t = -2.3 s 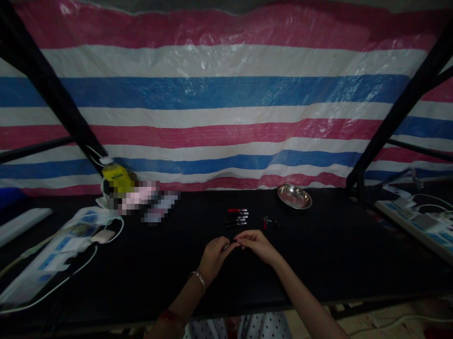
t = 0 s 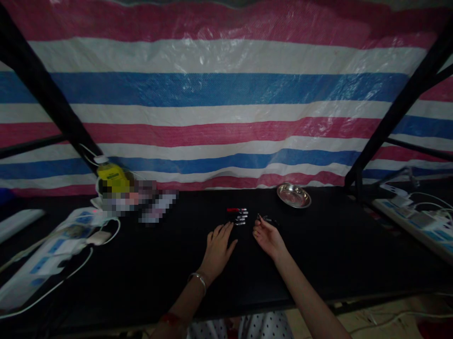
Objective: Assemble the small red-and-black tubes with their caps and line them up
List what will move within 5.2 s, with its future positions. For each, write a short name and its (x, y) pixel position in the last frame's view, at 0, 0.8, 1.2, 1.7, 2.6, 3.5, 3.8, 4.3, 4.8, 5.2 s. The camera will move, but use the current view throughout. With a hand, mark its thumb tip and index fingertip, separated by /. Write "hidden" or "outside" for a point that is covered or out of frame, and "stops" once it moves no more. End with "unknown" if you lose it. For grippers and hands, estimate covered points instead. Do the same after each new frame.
small black cap: (259, 217) (249, 221) (247, 223) (249, 227) hidden (247, 229) (246, 228) (247, 226) hidden hidden
left hand: (234, 240)/(235, 224) (226, 235)/(230, 225) (226, 236)/(232, 228) (230, 239)/(236, 231) (233, 237)/(232, 231) (223, 229)/(227, 237) (222, 227)/(225, 233) (223, 225)/(222, 231) (223, 225)/(222, 231) (225, 225)/(223, 226)
right hand: (260, 219)/(259, 217) (255, 221)/(252, 220) (252, 223)/(250, 221) (251, 223)/(250, 221) (239, 223)/(236, 217) (247, 230)/(247, 227) (246, 230)/(245, 226) (247, 228)/(244, 224) (247, 230)/(244, 223) (274, 229)/(272, 220)

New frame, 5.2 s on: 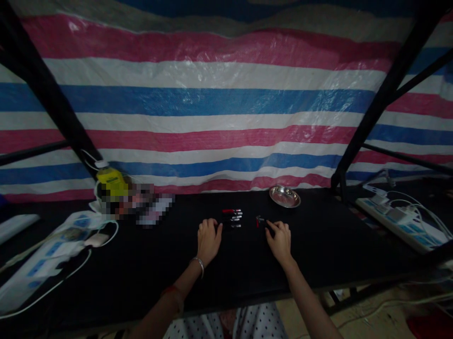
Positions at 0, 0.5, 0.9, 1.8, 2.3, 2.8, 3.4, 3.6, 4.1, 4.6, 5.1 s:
small black cap: hidden hidden (267, 225) (262, 224) (260, 224) (260, 222) (256, 221) (245, 217) (245, 220) (240, 218) hidden
left hand: (220, 224)/(218, 226) (261, 232)/(266, 220) (261, 223)/(263, 218) (255, 224)/(260, 224) (255, 220)/(259, 215) (252, 220)/(257, 214) (252, 220)/(255, 213) (237, 216)/(233, 209) (223, 223)/(214, 217) (220, 226)/(214, 216) (227, 219)/(226, 216)
right hand: (266, 227)/(264, 220) (271, 228)/(268, 225) (269, 228)/(269, 227) (265, 225)/(266, 227) (265, 225)/(264, 222) (265, 225)/(263, 222) (259, 225)/(256, 221) (251, 221)/(249, 218) (249, 221)/(247, 220) (244, 218)/(242, 216) (232, 207)/(232, 202)

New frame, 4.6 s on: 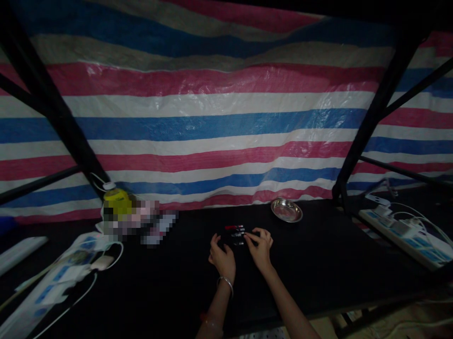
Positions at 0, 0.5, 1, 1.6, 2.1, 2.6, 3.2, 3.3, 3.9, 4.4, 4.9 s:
small black cap: hidden hidden hidden hidden hidden hidden (272, 234) (271, 235) (269, 237) (259, 237) (259, 237)
left hand: (224, 244)/(218, 234) (230, 238)/(229, 234) (227, 238)/(233, 244) (223, 235)/(226, 241) (221, 235)/(222, 239) (220, 236)/(221, 239) (225, 232)/(226, 232) (234, 235)/(235, 234) (267, 249)/(268, 239) (257, 243)/(259, 234) (257, 241)/(258, 236)
right hand: (247, 236)/(245, 233) (235, 226)/(235, 220) (241, 223)/(240, 219) (241, 233)/(241, 231) (240, 237)/(240, 235) (241, 238)/(239, 236) (275, 235)/(274, 231) (274, 236)/(273, 232) (272, 237)/(271, 239) (261, 239)/(260, 239) (262, 238)/(259, 237)

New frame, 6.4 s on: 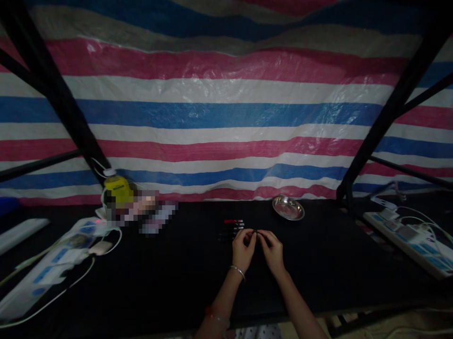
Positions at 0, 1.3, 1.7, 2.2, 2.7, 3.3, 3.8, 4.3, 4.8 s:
small black cap: (256, 231) (243, 226) (243, 227) (243, 227) (244, 224) hidden hidden hidden hidden
left hand: (254, 234)/(254, 232) (222, 228)/(225, 222) (222, 227)/(224, 222) (222, 228)/(225, 222) (228, 231)/(231, 225) (236, 230)/(236, 226) (228, 225)/(228, 223) (226, 225)/(227, 224) (221, 230)/(223, 229)
right hand: (261, 236)/(257, 232) (246, 228)/(243, 225) (245, 230)/(242, 226) (246, 230)/(241, 226) (248, 229)/(242, 223) (252, 226)/(250, 220) (251, 225)/(250, 222) (247, 227)/(246, 223) (243, 229)/(242, 226)

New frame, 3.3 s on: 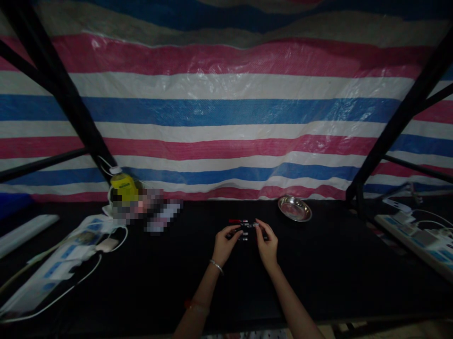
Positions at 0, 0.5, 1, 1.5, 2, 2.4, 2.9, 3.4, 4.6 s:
small black cap: hidden hidden hidden hidden hidden hidden (272, 236) (267, 236) (283, 233)
left hand: (241, 231)/(242, 227) (233, 225)/(233, 223) (231, 225)/(231, 224) (225, 229)/(227, 229) (223, 229)/(225, 229) (223, 230)/(225, 230) (233, 230)/(235, 226) (267, 249)/(268, 237) (276, 251)/(282, 251)
right hand: (257, 227)/(255, 220) (257, 226)/(255, 223) (253, 228)/(252, 223) (248, 229)/(247, 226) (248, 231)/(246, 228) (257, 228)/(255, 226) (274, 237)/(273, 230) (270, 238)/(267, 234) (286, 229)/(286, 226)

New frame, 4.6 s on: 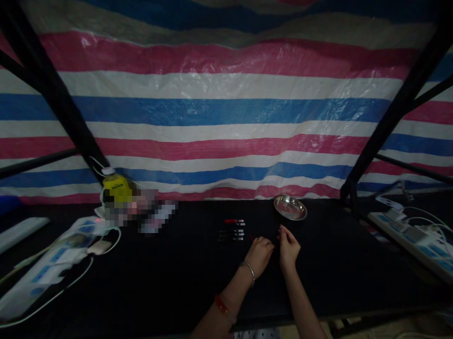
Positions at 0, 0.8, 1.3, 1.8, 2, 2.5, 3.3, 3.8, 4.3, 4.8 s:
black tube with silver band: (234, 224) (234, 224) (234, 224) (234, 224) (234, 224) (234, 224) (234, 224) (237, 222) (242, 224) (243, 229)
small black cap: (279, 232) (266, 232) (266, 232) (265, 231) (265, 231) (263, 229) (247, 224) (246, 221) (251, 221) hidden
left hand: (271, 250)/(277, 250) (272, 246)/(278, 244) (272, 247)/(278, 245) (272, 245)/(278, 244) (273, 245)/(279, 244) (266, 240)/(271, 240) (229, 225)/(224, 218) (228, 228)/(229, 220) (232, 229)/(238, 222) (244, 233)/(247, 227)
right hand: (281, 228)/(281, 226) (269, 229)/(267, 226) (267, 230)/(267, 226) (268, 229)/(268, 226) (267, 230)/(267, 226) (265, 232)/(263, 228) (250, 225)/(245, 224) (249, 223)/(246, 220) (255, 221)/(250, 219) (255, 225)/(252, 213)

